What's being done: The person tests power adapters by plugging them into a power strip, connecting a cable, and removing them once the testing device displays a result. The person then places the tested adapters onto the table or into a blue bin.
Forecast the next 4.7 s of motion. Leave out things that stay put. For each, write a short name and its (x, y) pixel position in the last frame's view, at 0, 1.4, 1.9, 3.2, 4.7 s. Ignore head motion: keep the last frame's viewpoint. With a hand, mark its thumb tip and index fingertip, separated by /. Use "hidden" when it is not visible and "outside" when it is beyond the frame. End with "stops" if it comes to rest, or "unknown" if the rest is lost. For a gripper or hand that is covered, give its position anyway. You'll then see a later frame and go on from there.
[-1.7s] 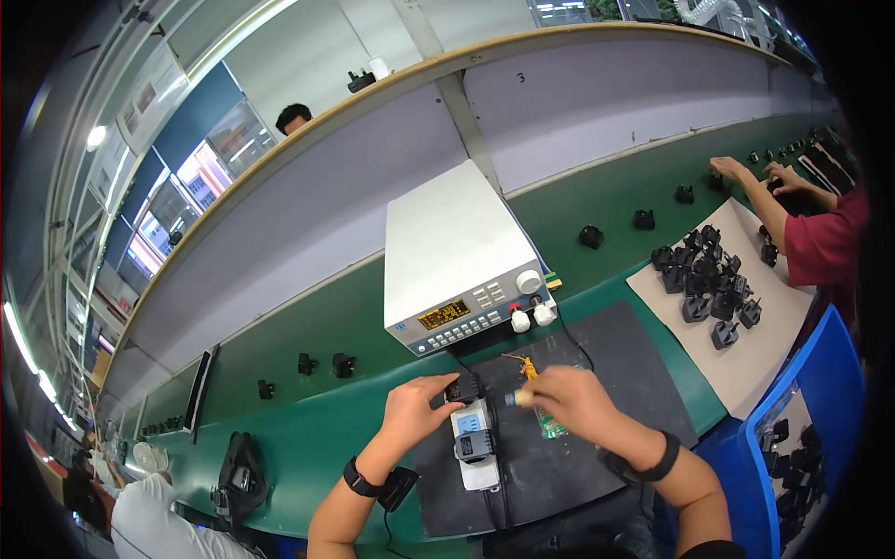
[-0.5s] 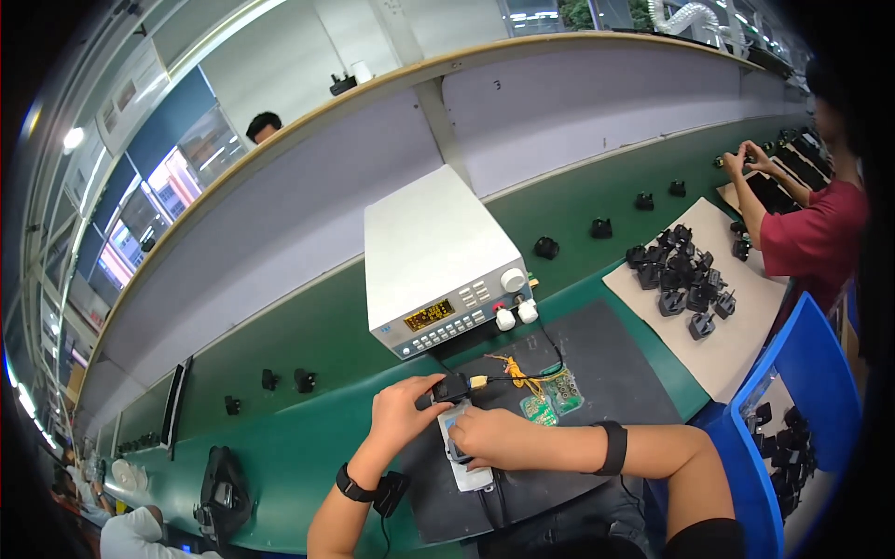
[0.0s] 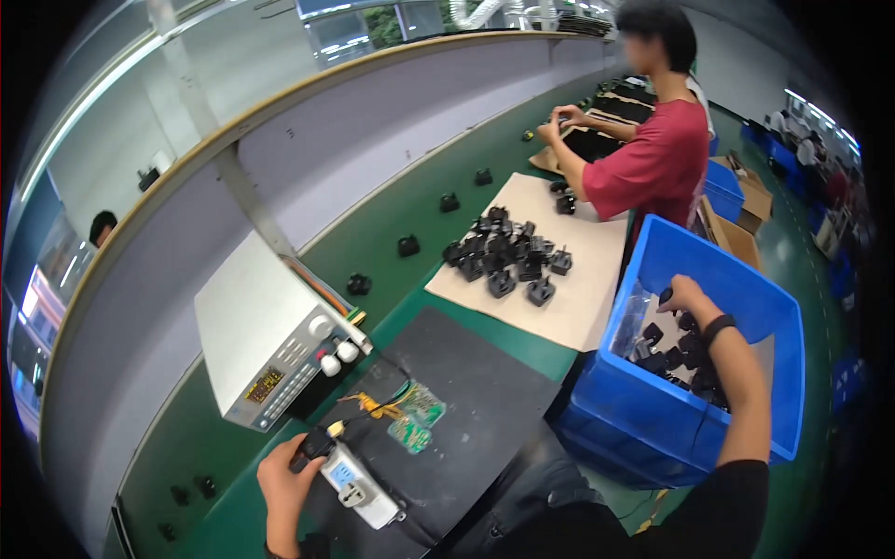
black power adapter: (316, 444) hidden (186, 449) stops
black power adapter: hidden (382, 402) (347, 495) (353, 487) (353, 490)
black power adapter: (358, 284) (358, 284) (358, 284) (358, 284) (300, 451)
test cable with yellow USB plug: (336, 429) (336, 429) (337, 431) (376, 475) (337, 433)
left hand: (322, 464)/(300, 441) (345, 475)/(307, 428) (354, 512)/(333, 480) (361, 506)/(343, 477) (322, 470)/(295, 437)
right hand: (657, 314)/(669, 296) (401, 407)/(370, 388) (338, 436)/(327, 415) (380, 482)/(367, 468) (330, 444)/(325, 446)

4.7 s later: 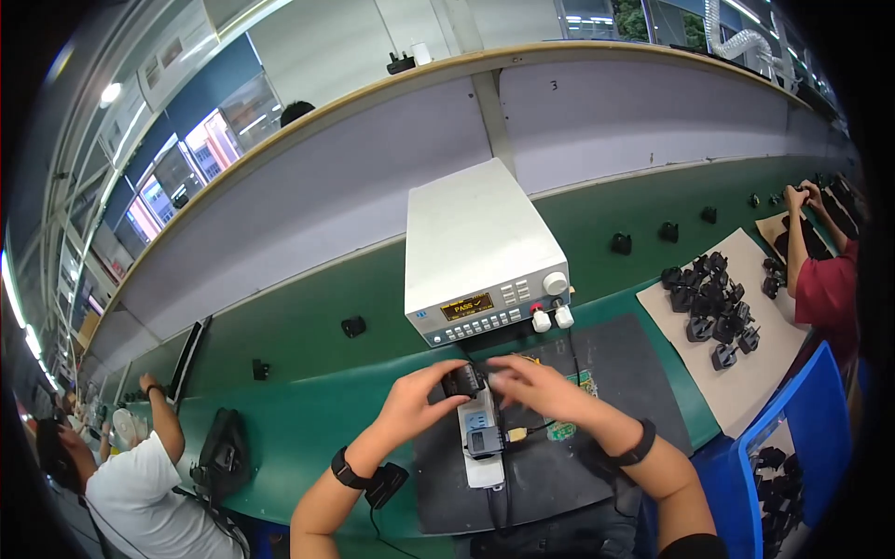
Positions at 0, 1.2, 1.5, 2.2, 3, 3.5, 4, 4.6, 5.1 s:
black power adapter: (482, 442) (482, 442) (481, 441) (364, 345) (369, 352) stops
black power adapter: (621, 243) (621, 243) (621, 243) (559, 389) (488, 438) (491, 437) (488, 438) (491, 437) (481, 442)
black power adapter: (668, 232) (668, 232) (668, 232) (668, 232) (668, 232) (668, 232) (668, 232) (668, 232) (593, 254)
test cable with yellow USB plug: (516, 435) (516, 435) (516, 435) (516, 435) (501, 380) (518, 436) stops
left hand: (469, 407)/(466, 365) (477, 425)/(474, 385) (480, 461)/(477, 428) (376, 358)/(356, 344) (481, 455)/(483, 422) (481, 456)/(483, 424) (480, 458)/(482, 425) (479, 454)/(483, 418) (471, 409)/(471, 378)
right hand: (498, 390)/(486, 387) (530, 394)/(528, 377) (598, 280)/(606, 244) (567, 409)/(561, 359) (501, 390)/(501, 376) (520, 445)/(514, 431) (518, 443)/(511, 428) (519, 442)/(512, 423) (591, 268)/(595, 237)

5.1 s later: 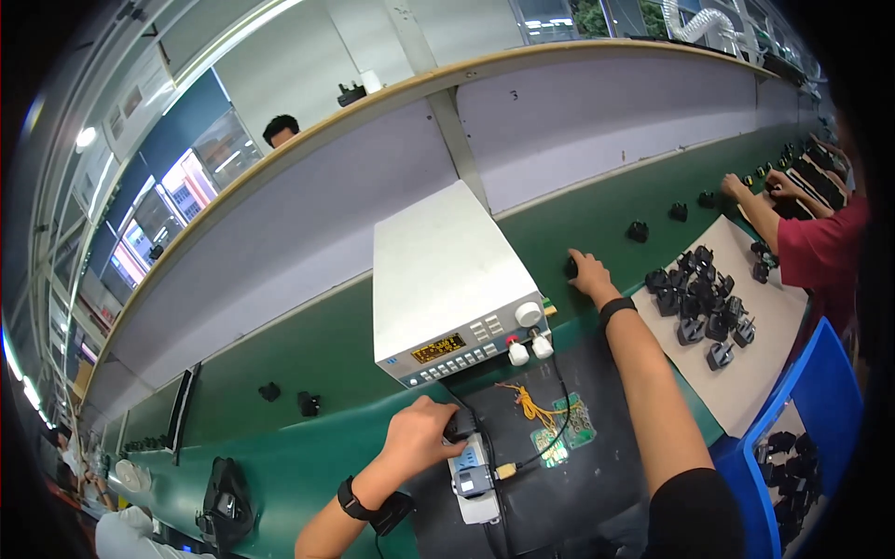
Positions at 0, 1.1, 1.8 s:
black power adapter: (459, 423) (326, 379) (326, 379)
black power adapter: (573, 267) (434, 433) (470, 424)
test cable with yellow USB plug: (505, 471) (505, 471) (494, 411)
right hand: (574, 279)/(575, 247) (493, 434)/(487, 422) (494, 416)/(490, 407)

